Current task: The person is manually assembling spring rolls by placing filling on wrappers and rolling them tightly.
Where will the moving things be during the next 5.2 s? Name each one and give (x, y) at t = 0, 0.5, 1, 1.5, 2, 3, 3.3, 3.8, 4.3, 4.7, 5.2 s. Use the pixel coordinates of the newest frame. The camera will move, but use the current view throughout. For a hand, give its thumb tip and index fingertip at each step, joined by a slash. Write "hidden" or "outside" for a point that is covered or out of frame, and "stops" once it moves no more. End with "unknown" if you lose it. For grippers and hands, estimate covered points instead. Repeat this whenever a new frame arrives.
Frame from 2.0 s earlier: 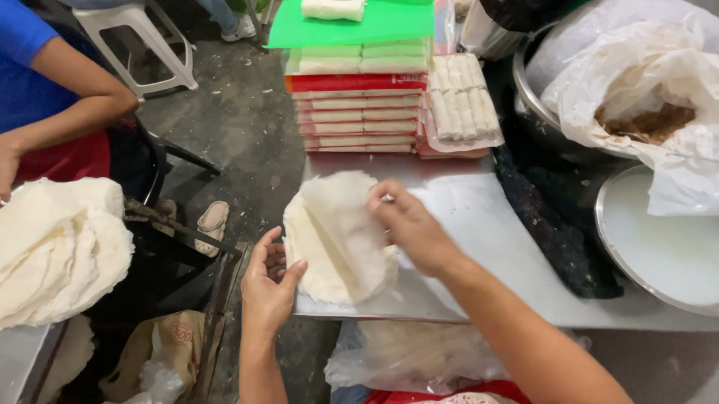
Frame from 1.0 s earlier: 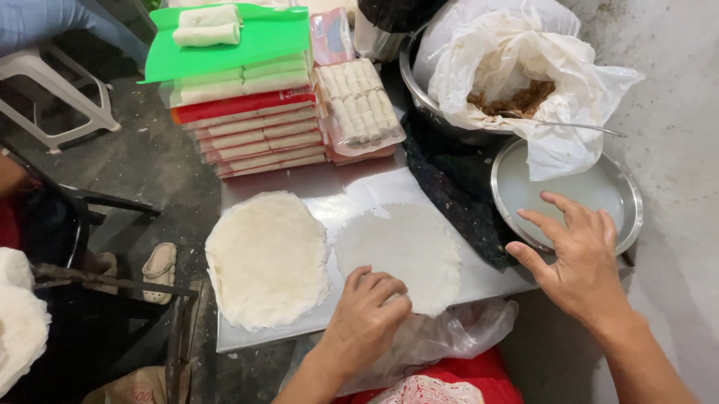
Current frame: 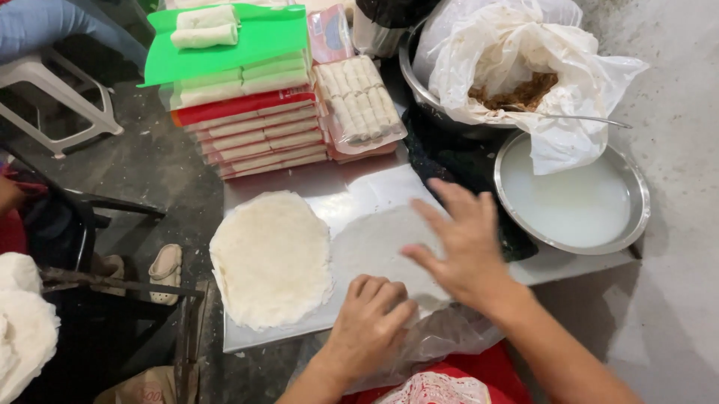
thin round wrapper (made into a spring roll): (384, 252) (401, 268) (401, 268) (401, 268) (401, 268) (401, 268) (401, 268) (409, 263) (408, 275) stops
metal fork: (567, 118) (567, 118) (567, 118) (542, 108) (554, 72) (551, 80) (569, 78) (444, 285) (544, 99) (515, 89) (552, 86)
dollop of brown filling: hidden hidden hidden hidden hidden (503, 87) (531, 75) (421, 287) (401, 296) stops
left hand: (410, 315)/(408, 308) (387, 311)/(389, 322) (385, 308)/(391, 319) (384, 311)/(390, 322) (383, 310)/(389, 320) (381, 310)/(389, 319) (383, 310)/(392, 314) (403, 292)/(394, 289) (385, 312)/(392, 320) (383, 312)/(391, 323) (379, 317)/(391, 322)
right hand: (405, 249)/(412, 205) (361, 271)/(367, 220) (370, 262)/(372, 217) (562, 127)/(531, 120) (591, 69)/(610, 77) (593, 74)/(581, 79) (613, 75)/(602, 78) (484, 288)/(453, 284) (598, 101)/(573, 96) (536, 77)/(518, 81) (610, 93)/(585, 91)

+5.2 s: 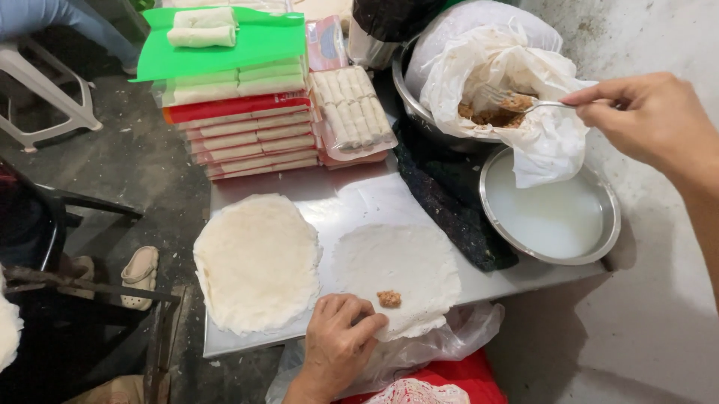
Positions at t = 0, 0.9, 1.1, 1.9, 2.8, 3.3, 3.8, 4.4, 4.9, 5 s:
thin round wrapper (made into a spring roll): (398, 278) (398, 278) (398, 278) (398, 278) (398, 278) (398, 278) (398, 278) (398, 278) (402, 266) (398, 262)
metal fork: (537, 102) (530, 88) (525, 89) (522, 122) (419, 293) (451, 288) (439, 281) (536, 130) (540, 125) (540, 125)
left hand: (367, 319)/(379, 323) (366, 319)/(379, 323) (367, 319)/(379, 322) (371, 317)/(380, 320) (376, 313)/(378, 322) (376, 313)/(378, 321) (378, 314)/(379, 321) (374, 314)/(378, 322) (385, 285)/(373, 288) (385, 279)/(375, 280)
right hand: (588, 112)/(565, 109) (565, 83)/(550, 87) (547, 73)/(538, 77) (568, 137)/(547, 135) (461, 298)/(429, 289) (491, 289)/(459, 283) (479, 280)/(449, 279) (575, 138)/(545, 135) (472, 182)/(456, 177) (428, 247)/(415, 252)

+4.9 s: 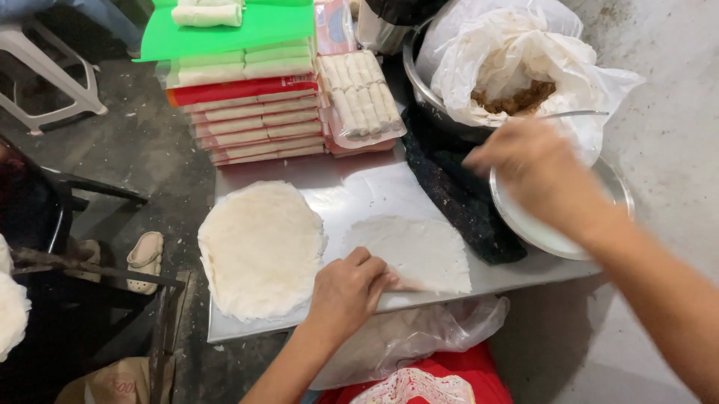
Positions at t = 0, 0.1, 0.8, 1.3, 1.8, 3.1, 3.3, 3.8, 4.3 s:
thin round wrapper (made into a spring roll): (408, 258) (404, 254) (400, 257) (411, 251) (385, 258) (394, 255) (392, 250) (393, 246) (392, 232)
left hand: (390, 276)/(377, 280) (389, 271)/(379, 271) (397, 268)/(390, 268) (372, 263)/(416, 258) (368, 280)/(366, 274) (377, 264)/(382, 265) (362, 262)/(377, 264) (382, 253)/(375, 250) (377, 239)/(376, 228)
right hand: (482, 173)/(466, 168) (434, 239)/(421, 244) (408, 273)/(405, 270) (447, 269)/(447, 260) (413, 276)/(388, 267) (401, 263)/(403, 264) (405, 260)/(398, 254) (404, 249)/(407, 251) (403, 239)/(399, 229)

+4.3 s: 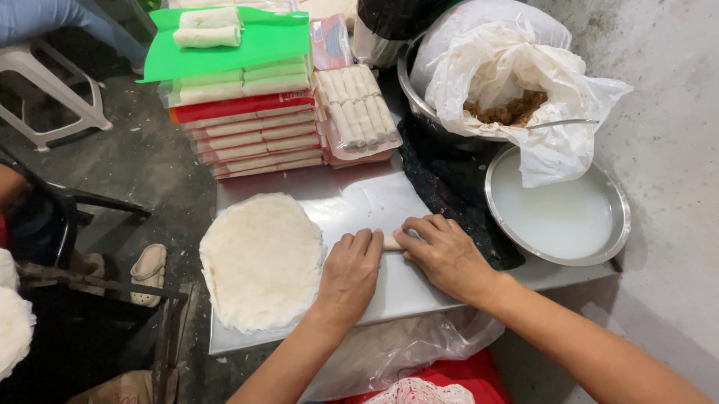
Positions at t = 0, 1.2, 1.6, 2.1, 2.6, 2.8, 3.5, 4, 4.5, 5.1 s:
thin round wrapper (made into a spring roll): (391, 242) (367, 166) (346, 152) (338, 133) hidden hidden hidden hidden hidden hidden
left hand: (377, 250)/(376, 239) (330, 164)/(316, 157) (330, 156)/(324, 158) (332, 155)/(330, 155) (169, 39)/(170, 16) (177, 53)/(174, 19) (182, 38)/(183, 25) (184, 48)/(185, 29) (147, 209)/(139, 188) (205, 285)/(183, 258)
right hand: (402, 249)/(398, 239) (377, 178)/(378, 167) (350, 168)/(353, 153) (340, 143)/(346, 119) (298, 37)/(277, 17) (239, 42)/(219, 13) (231, 34)/(224, 20) (234, 39)/(221, 21) (286, 121)/(278, 116) (205, 334)/(222, 300)

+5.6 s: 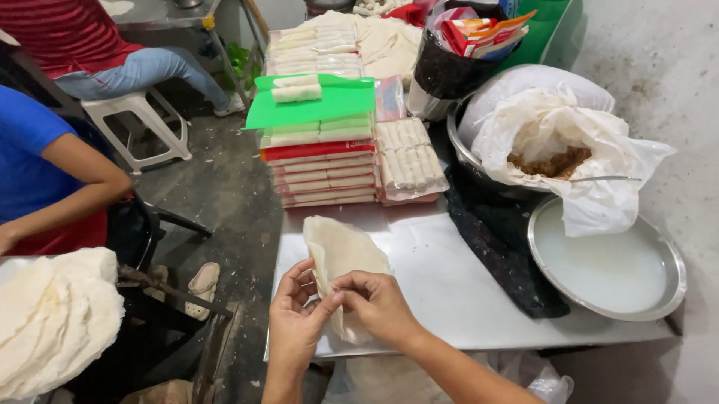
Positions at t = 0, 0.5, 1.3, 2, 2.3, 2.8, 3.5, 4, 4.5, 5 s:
small stack of round wrappers: (346, 269) (361, 262) (366, 262) (376, 259) (379, 267) (384, 274) (377, 292) (343, 266) (334, 263) (334, 263)
thin round wrapper: hidden hidden hidden hidden hidden hidden (410, 295) (466, 262) (412, 287) (418, 279)
left hand: (340, 295)/(314, 262) (341, 297)/(316, 262) (339, 292)/(327, 262) (353, 293)/(340, 257) (349, 297)/(348, 260) (366, 276)/(365, 285) (352, 256)/(352, 257) (321, 244)/(319, 231) (378, 318)/(356, 273) (387, 321)/(364, 274)
right hand: (335, 293)/(329, 295) (347, 287)/(339, 286) (368, 278)/(360, 281) (382, 276)/(371, 271) (405, 274)/(386, 262) (363, 310)/(364, 260) (419, 262)/(406, 254) (492, 242)/(470, 231) (435, 305)/(420, 290) (396, 320)/(391, 318)

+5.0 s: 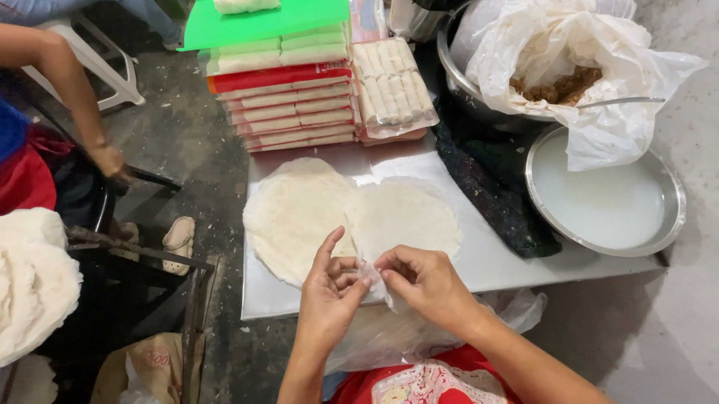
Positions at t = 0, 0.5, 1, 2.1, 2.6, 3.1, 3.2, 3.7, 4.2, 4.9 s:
thin round wrapper: (404, 230) (403, 230) (406, 228) (409, 231) (408, 248) (405, 260) (405, 260) (404, 271) (403, 289) (443, 215)
left hand: (370, 278)/(342, 227) (381, 275)/(348, 228) (371, 274)/(354, 233) (361, 265)/(359, 231) (366, 261)/(376, 241) (362, 255)/(368, 233) (355, 255)/(366, 237) (355, 258)/(361, 240) (374, 238)/(384, 233) (297, 193)/(303, 199)
right hand: (381, 276)/(375, 275) (389, 269)/(382, 253) (401, 260)/(387, 251) (398, 256)/(385, 238) (390, 265)/(387, 238) (399, 250)/(385, 245) (409, 244)/(395, 240) (408, 237)/(395, 227) (394, 239)/(386, 231) (480, 180)/(471, 183)

